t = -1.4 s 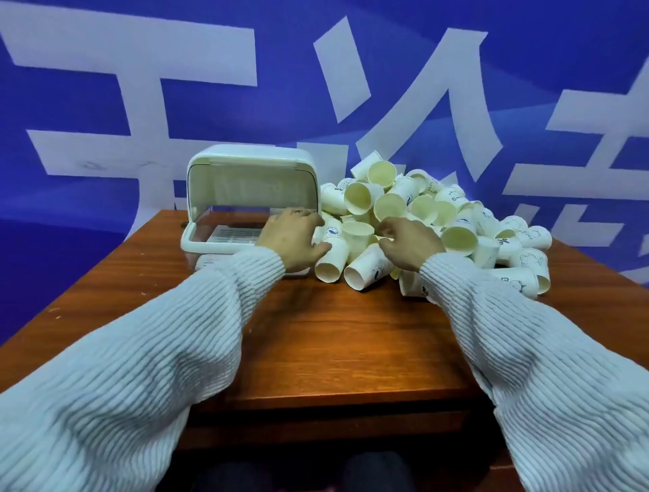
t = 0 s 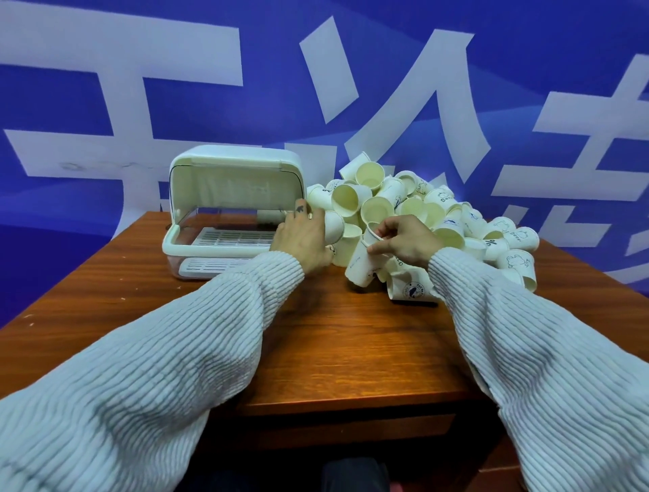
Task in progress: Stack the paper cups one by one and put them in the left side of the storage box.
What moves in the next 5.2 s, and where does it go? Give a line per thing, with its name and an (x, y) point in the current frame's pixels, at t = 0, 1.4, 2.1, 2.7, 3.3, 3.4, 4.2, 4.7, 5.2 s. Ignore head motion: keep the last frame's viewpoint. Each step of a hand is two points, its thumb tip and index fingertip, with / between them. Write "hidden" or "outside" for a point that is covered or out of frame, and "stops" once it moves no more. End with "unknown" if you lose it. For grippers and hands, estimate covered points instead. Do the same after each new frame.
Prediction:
white paper cup: (363, 260) (275, 243) (280, 254) hidden hidden hidden hidden hidden hidden
white paper cup: (329, 227) (234, 199) (285, 210) (275, 238) stops
white paper cup: hidden hidden (362, 276) (362, 276) (373, 265) (369, 259) (337, 236) (316, 217) (253, 189)
white paper cup: hidden hidden hidden hidden (409, 262) (409, 261) (414, 241) (382, 228) (315, 182)
left hand: (327, 250)/(315, 219) (249, 212)/(222, 182) (292, 224)/(274, 188) (362, 244)/(347, 225) (387, 273)/(368, 233) (383, 265)/(365, 227) (353, 243)/(329, 204) (333, 224)/(309, 188) (271, 190)/(239, 165)
right hand: (368, 252)/(378, 245) (277, 239)/(274, 237) (327, 213)/(331, 231) (377, 224)/(376, 240) (433, 272)/(435, 269) (431, 265)/(437, 257) (431, 212)/(426, 207) (400, 211)/(392, 205) (333, 194)/(330, 192)

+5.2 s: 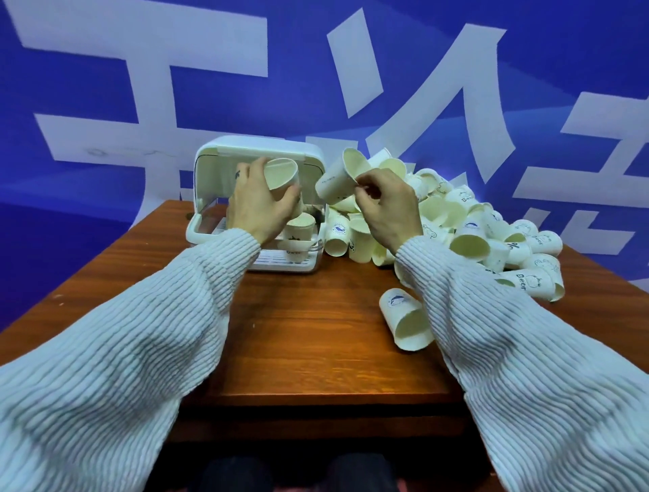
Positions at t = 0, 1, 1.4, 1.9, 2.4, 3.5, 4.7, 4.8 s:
white paper cup: (281, 181) (277, 183) (300, 221) (293, 229) (293, 229) hidden hidden hidden
white paper cup: (342, 177) (294, 227) hidden hidden hidden hidden hidden hidden
paper cup with blue logo: (406, 319) (406, 319) (406, 319) (401, 298) (396, 276) (247, 189) hidden hidden
white paper cup: hidden hidden (411, 266) (414, 261) (418, 254) (289, 214) hidden hidden
left hand: (298, 183)/(267, 157) (287, 184)/(273, 154) (317, 232)/(305, 211) unknown
right hand: (360, 189)/(356, 186) (320, 205)/(310, 202) (366, 221)/(357, 219) (420, 262)/(413, 247) (411, 275)/(416, 243) (308, 208)/(280, 190) (379, 219)/(372, 206) (382, 226)/(375, 219)

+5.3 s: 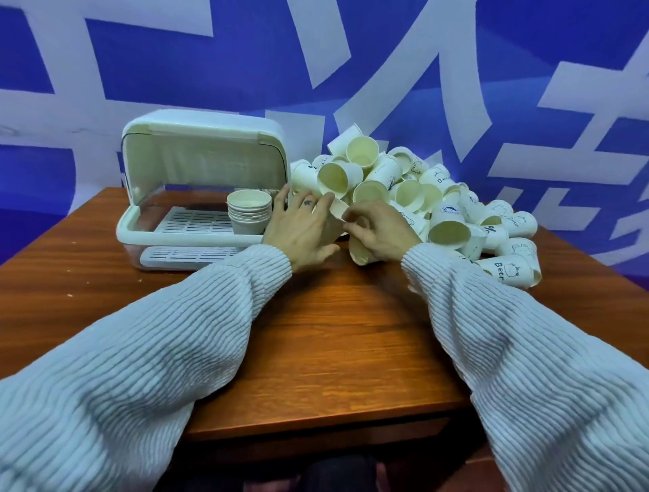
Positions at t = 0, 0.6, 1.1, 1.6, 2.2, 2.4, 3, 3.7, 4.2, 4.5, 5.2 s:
white paper cup: (335, 221) (314, 198) (185, 150) (182, 154) (221, 152) (248, 190) (250, 204) hidden hidden hidden hidden
paper cup with blue logo: (365, 249) (367, 246) (269, 166) (246, 185) (251, 203) hidden hidden hidden hidden hidden hidden
paper cup with blue logo: hidden hidden (311, 253) (311, 253) (311, 253) (311, 253) (339, 222) (313, 197) (172, 151) (175, 162) (257, 198)
paper cup with black print: hidden hidden hidden hidden hidden hidden (384, 260) (361, 206) (256, 168) (240, 198) hidden
left hand: (335, 245)/(327, 194) (314, 223)/(302, 167) (209, 148)/(157, 118) (207, 162)/(158, 125) (239, 159)/(199, 120) (262, 191)/(234, 162) (331, 249)/(341, 213) (314, 214)/(288, 186) (201, 169)/(146, 130) (201, 180)/(147, 142) (274, 194)/(244, 179)
right hand: (345, 226)/(346, 227) (378, 232)/(380, 226) (301, 157)/(297, 156) (272, 180)/(269, 174) (270, 180)/(264, 189) (289, 182)/(288, 189) (375, 246)/(381, 223) (370, 230)/(375, 186) (254, 175)/(258, 128) (242, 219)/(246, 157) (281, 213)/(287, 144)

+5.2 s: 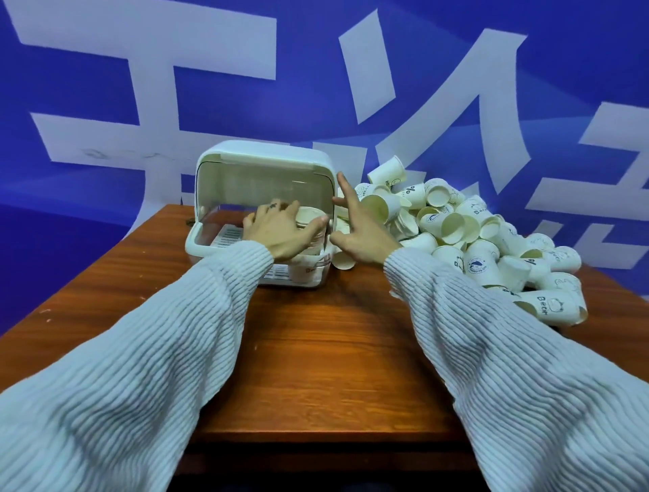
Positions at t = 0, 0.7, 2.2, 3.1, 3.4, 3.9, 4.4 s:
white paper cup: hidden (465, 279) (393, 214) (274, 179) (304, 179) (316, 214) (318, 216)
paper cup with bear print: hidden hidden (431, 223) (310, 215) (311, 215) hidden hidden
paper cup with blue logo: (343, 254) (343, 254) (343, 254) (343, 254) (343, 254) (346, 251) (357, 272)
left hand: (326, 219)/(297, 204) (467, 285)/(460, 261) (400, 237)/(374, 189) (289, 188)/(252, 153) (318, 191)/(287, 151) (329, 213)/(306, 183) (336, 229)/(317, 202)
right hand: (331, 236)/(340, 175) (502, 278)/(474, 257) (452, 229)/(449, 223) (330, 219)/(309, 205) (354, 213)/(341, 199) (351, 258)/(346, 232) (348, 260)/(358, 235)

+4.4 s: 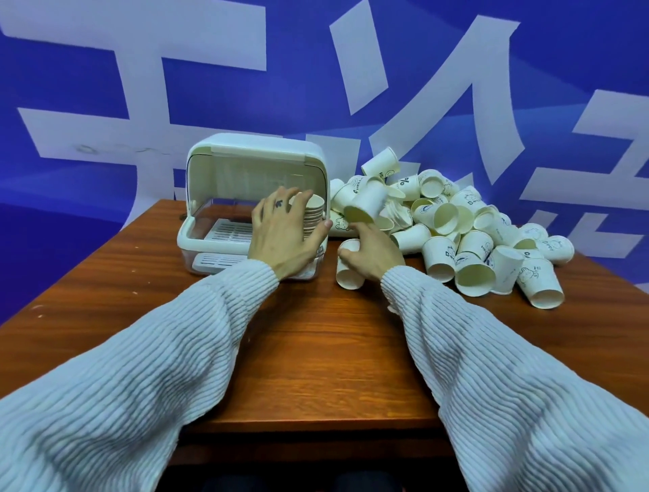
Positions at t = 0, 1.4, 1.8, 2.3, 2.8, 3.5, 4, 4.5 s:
paper cup with blue logo: (350, 264) (267, 207) (257, 179) (268, 161) (307, 204) stops
white paper cup: (366, 202) (366, 215) (312, 177) (302, 206) hidden hidden hidden hidden
paper cup with smiley print: hidden hidden hidden hidden hidden (376, 253) (404, 274) (408, 263)
white paper cup: (473, 275) (473, 275) (473, 275) (473, 275) (473, 275) (473, 275) (476, 279) (487, 261)
left hand: (327, 220)/(308, 193) (278, 218)/(245, 166) (276, 192)/(234, 158) (290, 174)/(246, 134) (323, 203)/(293, 184) (373, 278)/(378, 240) (413, 297)/(402, 237) (430, 271)/(397, 227)
right hand: (341, 252)/(351, 227) (381, 210)/(382, 205) (337, 162)/(333, 156) (320, 197)/(313, 196) (332, 210)/(318, 202) (386, 251)/(387, 250) (474, 271)/(465, 271) (506, 257)/(497, 252)

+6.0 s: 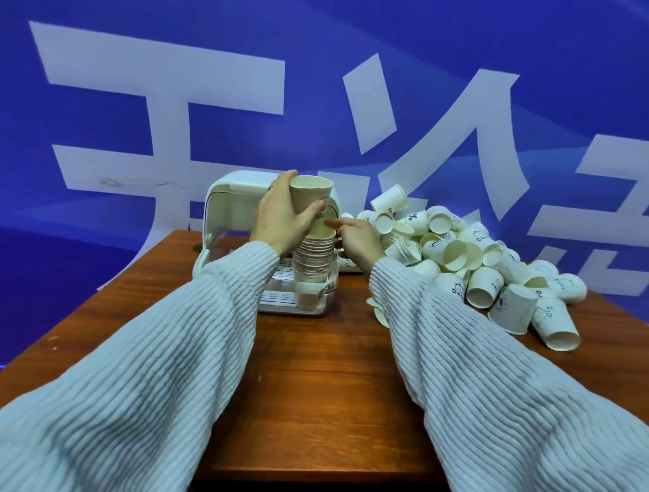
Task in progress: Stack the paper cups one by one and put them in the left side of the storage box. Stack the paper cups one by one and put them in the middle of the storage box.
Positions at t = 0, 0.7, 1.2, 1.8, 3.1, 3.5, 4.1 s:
stack of paper cups: (312, 266) (313, 256) (306, 239) (319, 238) stops
paper cup with percent sign: hidden hidden hidden hidden (366, 264) (272, 236) (285, 235)
white paper cup: hidden hidden hidden hidden (426, 277) (317, 244) (307, 278)
left hand: (323, 200)/(295, 171) (325, 260)/(299, 218) (322, 239)/(289, 216) (325, 231)/(298, 207) (385, 279)/(354, 238) (290, 233)/(250, 212) (299, 244)/(269, 213)
right hand: (344, 233)/(324, 225) (338, 260)/(318, 224) (336, 259)/(341, 222) (363, 261)/(359, 243) (418, 275)/(426, 256) (322, 249)/(330, 258) (313, 248)/(322, 260)

